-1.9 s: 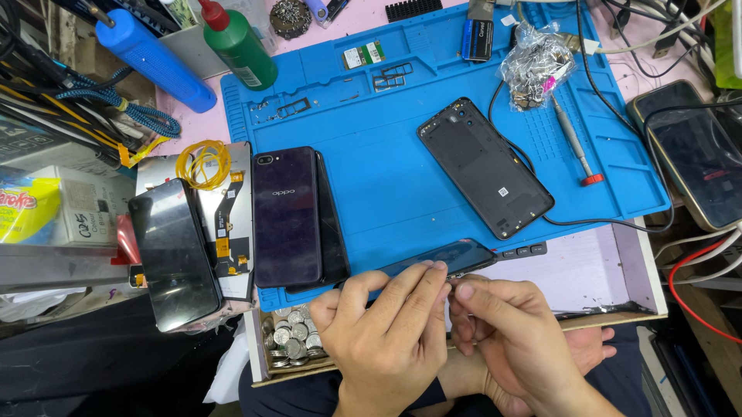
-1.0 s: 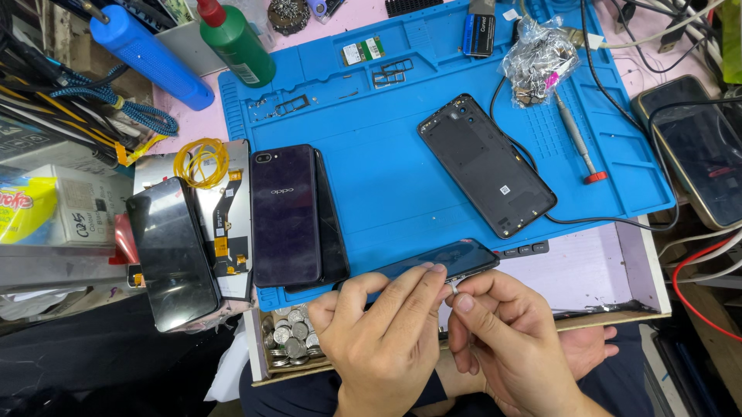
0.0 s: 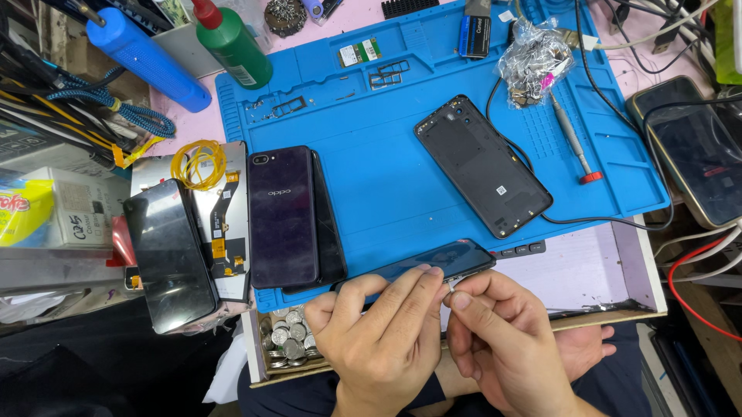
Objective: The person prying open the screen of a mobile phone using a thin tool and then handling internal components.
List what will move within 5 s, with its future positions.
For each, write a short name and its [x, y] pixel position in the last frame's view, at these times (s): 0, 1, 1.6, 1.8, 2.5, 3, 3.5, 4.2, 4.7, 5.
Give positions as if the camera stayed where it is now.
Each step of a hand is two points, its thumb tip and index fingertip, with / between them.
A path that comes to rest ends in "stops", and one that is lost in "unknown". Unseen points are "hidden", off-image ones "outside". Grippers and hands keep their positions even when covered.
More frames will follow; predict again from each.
thin metal prying blade: [451, 283] [452, 282] [453, 284] [453, 284] [452, 284] [455, 282] [460, 282] [463, 288] stops
right hand: [466, 296]/[452, 298] [465, 298]/[453, 294] [467, 296]/[456, 294] [466, 297]/[455, 293] [466, 297]/[455, 293] [467, 296]/[458, 293] [474, 293]/[465, 286] [480, 297]/[469, 293] [474, 303]/[478, 292] [473, 301]/[487, 291]

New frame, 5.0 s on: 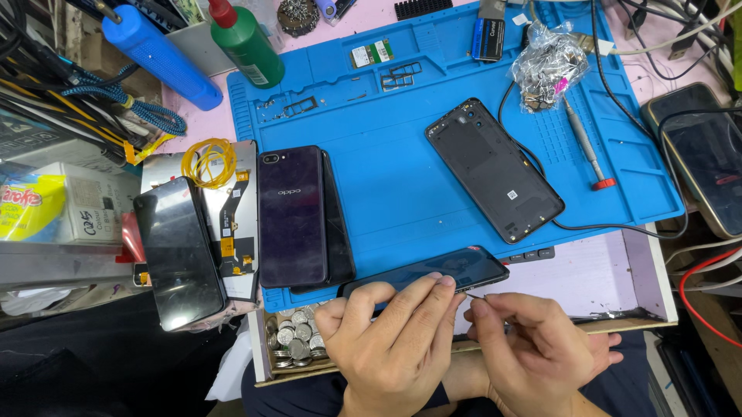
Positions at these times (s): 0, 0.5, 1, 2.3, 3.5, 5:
black smartphone without back cover: [428, 273] [428, 272] [428, 272] [429, 272] [428, 274] [443, 272]
left hand: [454, 292]/[443, 276] [455, 293]/[444, 275] [450, 292]/[446, 274] [446, 294]/[447, 274] [444, 294]/[446, 276] [458, 288]/[458, 269]
right hand: [481, 305]/[496, 296] [480, 310]/[493, 291] [476, 309]/[473, 297] [471, 310]/[476, 299] [467, 308]/[472, 298] [602, 319]/[641, 321]

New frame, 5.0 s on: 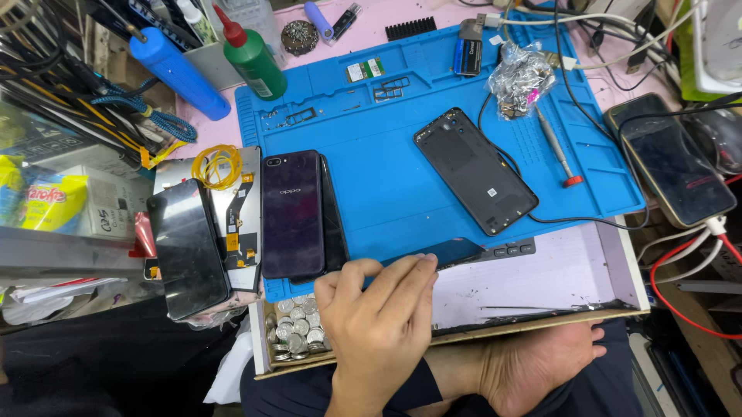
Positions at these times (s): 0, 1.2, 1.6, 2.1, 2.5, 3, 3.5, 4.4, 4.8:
black smartphone without back cover: [415, 259] [519, 324] [535, 350] [655, 404] outside outside outside outside outside
left hand: [431, 274]/[428, 256] [508, 350]/[512, 306] [524, 405]/[535, 304] outside/[628, 336] outside/[729, 363] outside/[737, 355] outside outside/[707, 347] outside/[689, 353]
right hand: [589, 311]/[626, 311] [553, 337]/[557, 327] [601, 372]/[595, 356] [702, 416]/[682, 405] outside outside outside outside/[721, 416] outside

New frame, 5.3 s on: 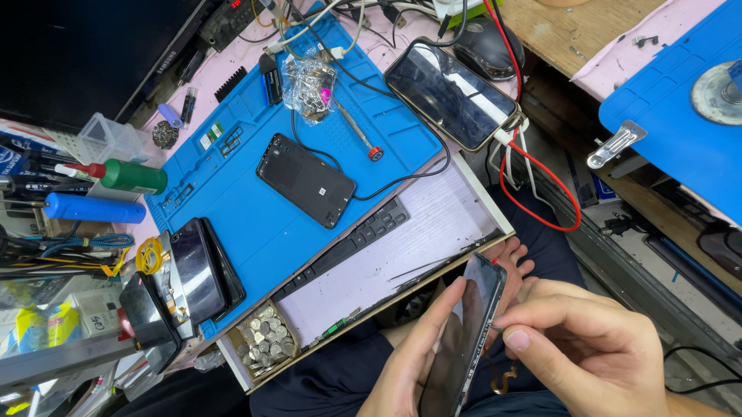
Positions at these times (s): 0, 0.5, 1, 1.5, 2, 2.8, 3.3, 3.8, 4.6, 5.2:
thin metal prying blade: [494, 329] [496, 340] [498, 344] [499, 346] [498, 349] [494, 341] [493, 341] [495, 339] [495, 349] [494, 349]
left hand: [465, 382]/[471, 267] [455, 385]/[461, 263] [458, 387]/[460, 271] [473, 380]/[459, 280] [471, 380]/[469, 276] [459, 377]/[471, 267] [463, 381]/[467, 275] [463, 385]/[456, 281] [458, 361]/[474, 277] [460, 368]/[460, 289]
right hand: [513, 336]/[503, 330] [517, 349]/[502, 334] [514, 351]/[506, 337] [515, 351]/[505, 339] [514, 351]/[505, 341] [510, 348]/[503, 338] [509, 344]/[505, 335] [509, 341]/[504, 331] [511, 349]/[503, 340] [511, 349]/[505, 342]

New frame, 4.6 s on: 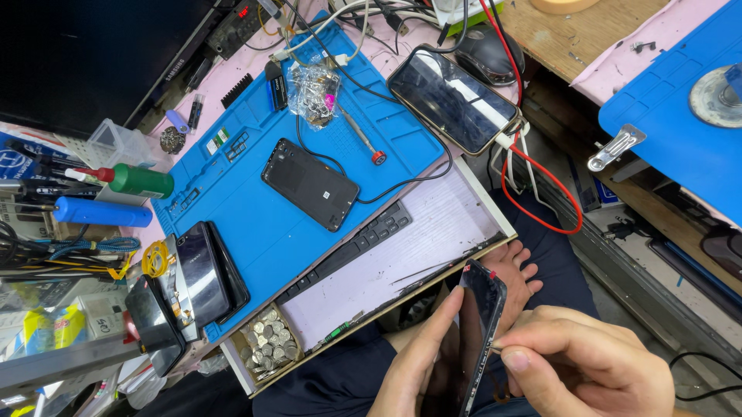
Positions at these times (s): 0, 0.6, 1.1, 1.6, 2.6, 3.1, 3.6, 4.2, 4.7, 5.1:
black smartphone without back cover: [466, 346] [467, 347] [464, 349] [465, 347] [467, 342] [451, 344] stops
thin metal prying blade: [495, 350] [494, 349] [494, 347] [494, 347] [508, 338] [486, 335] stops
left hand: [457, 359]/[475, 278] [460, 367]/[461, 291] [457, 329]/[486, 266] [450, 373]/[458, 286] [468, 315]/[496, 262] [432, 329]/[470, 262] [426, 346]/[450, 262] [423, 327]/[463, 259] [426, 314]/[476, 262] [426, 306]/[480, 262]
right hand: [511, 349]/[503, 341] [511, 350]/[504, 343] [512, 349]/[505, 340] [506, 347]/[503, 339] [508, 331]/[520, 320] [494, 331]/[505, 322] [495, 328]/[496, 316] [491, 333]/[498, 317] [488, 335]/[499, 322] [493, 337]/[500, 326]

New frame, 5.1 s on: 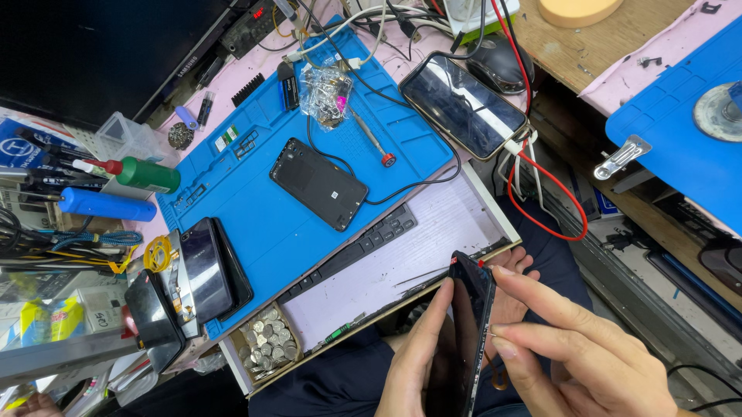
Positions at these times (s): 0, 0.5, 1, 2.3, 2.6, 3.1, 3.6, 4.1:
left hand: [439, 302]/[491, 263] [437, 303]/[492, 260] [435, 307]/[487, 260] [431, 306]/[489, 263] [429, 305]/[488, 262] [430, 300]/[489, 260] [428, 294]/[492, 261] [425, 294]/[491, 260]

